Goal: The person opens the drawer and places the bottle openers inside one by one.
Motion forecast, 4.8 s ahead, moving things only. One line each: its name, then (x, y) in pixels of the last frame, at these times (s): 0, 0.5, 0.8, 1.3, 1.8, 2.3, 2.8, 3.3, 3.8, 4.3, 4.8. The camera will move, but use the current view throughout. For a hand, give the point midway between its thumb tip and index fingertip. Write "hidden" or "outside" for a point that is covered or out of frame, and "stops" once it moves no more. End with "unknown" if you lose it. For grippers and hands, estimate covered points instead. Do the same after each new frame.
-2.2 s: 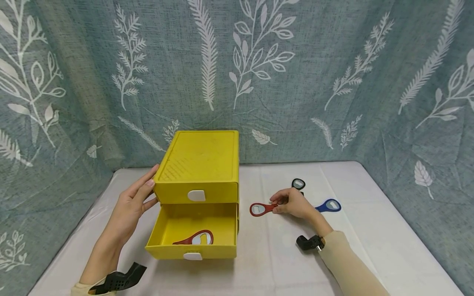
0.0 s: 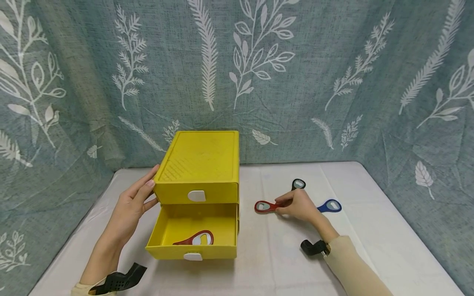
red bottle opener: (267, 207) (268, 200) (271, 197) (266, 203) (244, 217) (216, 222) (198, 222) (199, 234) stops
right hand: (265, 204) (267, 200) (270, 199) (268, 204) (247, 215) (219, 220) (200, 220) (205, 219) (229, 209) (273, 205) (285, 202)

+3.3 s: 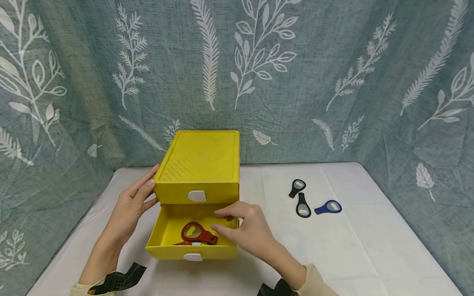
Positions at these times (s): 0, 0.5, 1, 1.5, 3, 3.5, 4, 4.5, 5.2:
black bottle opener: (303, 206) (303, 206) (303, 206) (303, 206) (300, 205) (298, 207) (294, 211) (287, 212) (282, 204)
right hand: (205, 219) (229, 209) (274, 206) (286, 203) (289, 205) (288, 204) (284, 209) (279, 211) (274, 203)

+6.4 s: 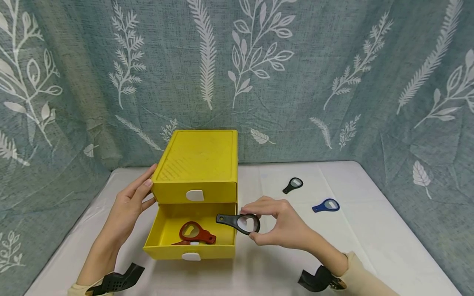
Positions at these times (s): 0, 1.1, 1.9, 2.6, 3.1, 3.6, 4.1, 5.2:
black bottle opener: (240, 223) (202, 224) (210, 236) stops
right hand: (237, 220) (200, 223) (219, 221) (208, 248) (201, 252) (194, 258) (190, 261) (187, 252)

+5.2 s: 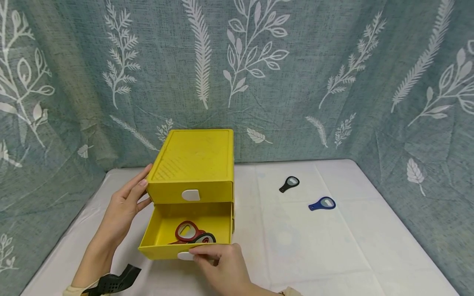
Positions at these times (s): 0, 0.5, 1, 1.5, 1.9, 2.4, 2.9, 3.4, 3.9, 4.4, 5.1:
yellow drawer with white handle: (186, 252) (186, 252) (186, 249) (188, 240) (190, 234) (192, 222) (193, 216) (194, 212) stops
right hand: (182, 252) (182, 251) (182, 248) (184, 240) (185, 234) (188, 222) (189, 215) (190, 210) (190, 209) (190, 209) (197, 218)

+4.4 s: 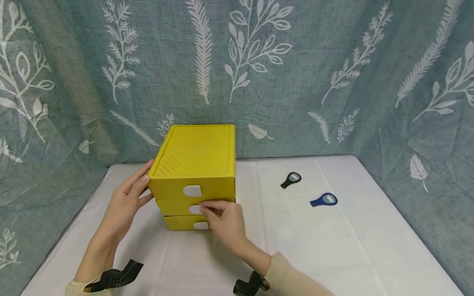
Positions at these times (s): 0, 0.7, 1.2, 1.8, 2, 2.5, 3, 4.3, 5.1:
yellow drawer with white handle: (199, 223) (199, 223) (199, 223) (200, 223) (199, 223) (199, 224) (198, 230) (195, 248) (195, 252)
right hand: (192, 205) (198, 215) (195, 223) (194, 225) (195, 225) (195, 223) (193, 229) (192, 250) (192, 253)

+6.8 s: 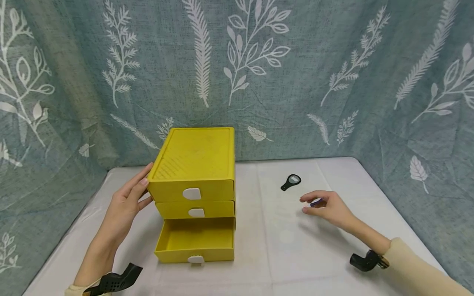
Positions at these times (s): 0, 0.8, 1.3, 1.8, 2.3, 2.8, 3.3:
right hand: (289, 203) (319, 197) (320, 196) (316, 198) (313, 198) stops

